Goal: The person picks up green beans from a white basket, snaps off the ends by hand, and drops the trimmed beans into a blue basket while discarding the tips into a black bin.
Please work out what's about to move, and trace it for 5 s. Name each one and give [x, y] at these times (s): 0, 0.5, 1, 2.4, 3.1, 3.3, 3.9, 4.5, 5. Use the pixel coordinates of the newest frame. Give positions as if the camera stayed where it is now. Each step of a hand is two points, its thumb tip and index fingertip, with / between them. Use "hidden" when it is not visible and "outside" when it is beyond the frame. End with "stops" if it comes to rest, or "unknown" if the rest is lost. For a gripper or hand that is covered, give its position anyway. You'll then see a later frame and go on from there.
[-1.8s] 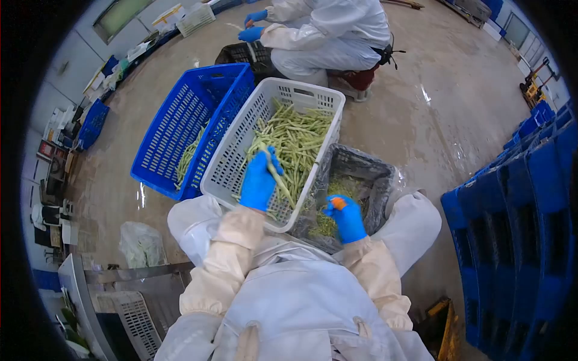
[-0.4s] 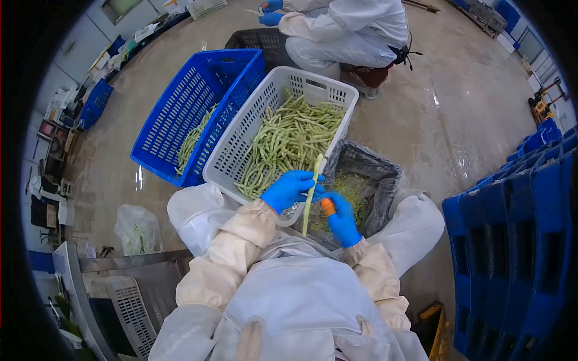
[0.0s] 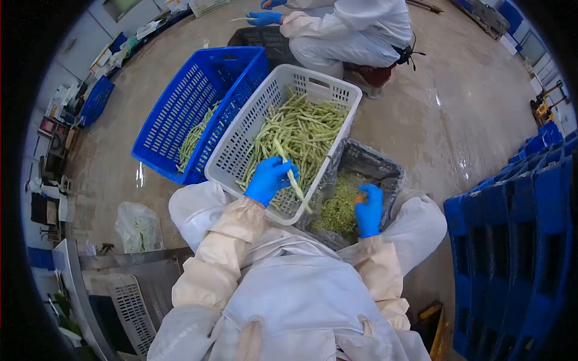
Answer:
pale green bean: hidden hidden hidden [278, 166] [300, 156] [300, 168] [308, 185] [310, 193] [315, 190]
left hand: [290, 165]/[293, 165] [291, 157]/[290, 157] [293, 162]/[290, 159] [280, 159]/[280, 159] [278, 139]/[286, 136] [293, 148]/[298, 151] [306, 187]/[313, 184] [308, 195]/[315, 193] [310, 191]/[314, 190]
right hand: [360, 196]/[363, 188] [321, 206]/[320, 200] [309, 213]/[308, 207] [338, 189]/[339, 180] [332, 193]/[324, 191] [327, 201]/[325, 197] [379, 187]/[381, 183] [341, 193]/[342, 189] [350, 184]/[343, 183]

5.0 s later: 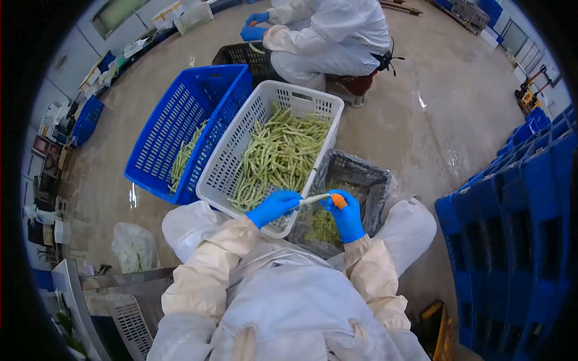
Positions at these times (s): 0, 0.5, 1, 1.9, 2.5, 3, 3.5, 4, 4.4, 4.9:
pale green bean: [303, 202] [257, 159] [307, 196] [304, 195] [230, 172] hidden hidden hidden hidden hidden
pale green bean: hidden hidden hidden hidden hidden hidden hidden hidden [273, 175] [307, 185]
left hand: [298, 204]/[301, 203] [252, 147]/[264, 148] [309, 203]/[307, 193] [307, 200]/[303, 192] [226, 156]/[227, 156] [249, 186]/[247, 182] [260, 206]/[259, 205] [270, 210]/[266, 207] [272, 163]/[271, 159] [305, 183]/[304, 176]
right hand: [336, 194]/[329, 194] [351, 202]/[354, 202] [333, 200]/[331, 195] [330, 189]/[326, 185] [332, 189]/[329, 187] [325, 201]/[329, 190] [320, 203]/[324, 199] [318, 210]/[322, 207] [315, 199]/[317, 192] [314, 201]/[313, 196]

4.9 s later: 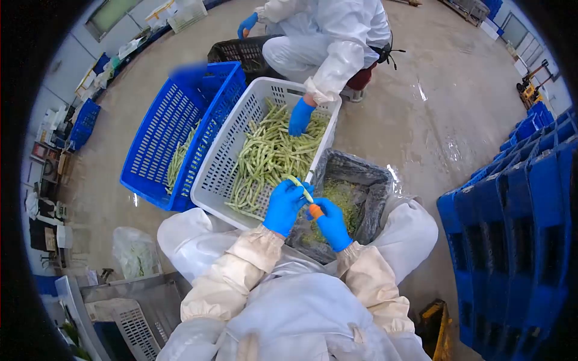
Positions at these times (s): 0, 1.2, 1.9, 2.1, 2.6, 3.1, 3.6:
pale green bean: [303, 190] [291, 217] [295, 219] [286, 218] [155, 156] hidden hidden
left hand: [300, 189]/[299, 181] [294, 211]/[301, 208] [297, 215]/[299, 221] [287, 213]/[287, 215] [182, 148]/[178, 144] [257, 208]/[258, 209] [268, 155]/[272, 158]
right hand: [311, 207]/[309, 202] [321, 208]/[323, 197] [312, 222]/[311, 212] [304, 230]/[299, 218] [338, 212]/[338, 206] [320, 209]/[323, 198] [312, 199]/[315, 189]

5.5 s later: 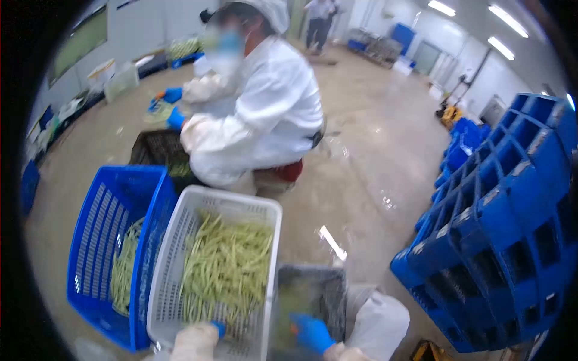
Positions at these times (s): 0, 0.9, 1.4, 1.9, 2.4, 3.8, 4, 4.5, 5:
long pale green bean: hidden [228, 340] [255, 354] outside outside [294, 354] [283, 347] [282, 346] [271, 344]
left hand: [228, 336]/[227, 334] [257, 350]/[254, 344] [265, 358]/[263, 351] outside/[277, 357] outside/[283, 359] [281, 336]/[289, 328] [267, 333]/[278, 324] [258, 331]/[267, 320] [241, 330]/[250, 317]
right hand: [294, 328]/[292, 315] [273, 353]/[266, 338] [306, 346]/[299, 341] outside [310, 360]/[303, 360] [310, 357]/[303, 345] outside/[296, 356] outside/[297, 357] outside

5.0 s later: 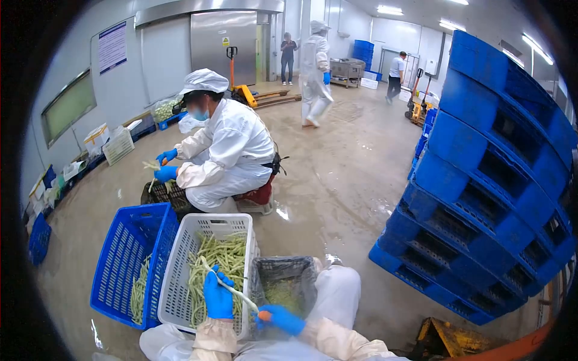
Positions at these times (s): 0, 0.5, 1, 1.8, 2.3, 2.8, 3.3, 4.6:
long pale green bean: [230, 289] [236, 284] [229, 284] [247, 299] [170, 291] hidden hidden hidden
left hand: [208, 273]/[215, 267] [220, 275]/[223, 272] [213, 278]/[217, 273] [236, 285]/[243, 280] [166, 284]/[169, 283] [196, 307]/[195, 308] [215, 321]/[211, 321] [246, 293]/[250, 288]
right hand: [259, 314]/[256, 318] [267, 306]/[265, 308] [269, 302]/[265, 302] [263, 299]/[259, 297] [304, 269]/[303, 268] [286, 290]/[285, 285] [280, 294]/[281, 289] [267, 293]/[263, 287]

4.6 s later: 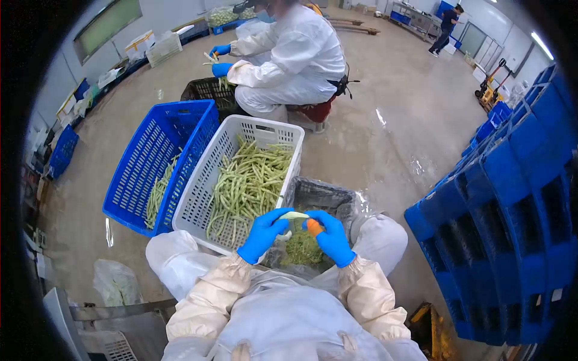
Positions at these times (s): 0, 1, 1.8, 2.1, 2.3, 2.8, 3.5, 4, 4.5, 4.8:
curved pale green bean: [284, 218] [244, 229] [235, 243] [252, 225] [264, 219] [261, 231] [182, 206] hidden hidden hidden
left hand: [284, 218]/[290, 213] [241, 208]/[245, 208] [244, 227]/[249, 233] [257, 223]/[259, 222] [269, 222]/[269, 219] [264, 232]/[270, 228] [172, 200]/[179, 198] [206, 200]/[204, 200] [237, 233]/[234, 232] [220, 215]/[219, 215]
right hand: [309, 225]/[305, 215] [272, 250]/[265, 238] [292, 216]/[290, 210] [330, 218]/[328, 211] [300, 232]/[293, 226] [295, 239]/[288, 240] [284, 232]/[282, 233] [312, 232]/[316, 230] [300, 231]/[304, 228] [298, 227]/[300, 223]

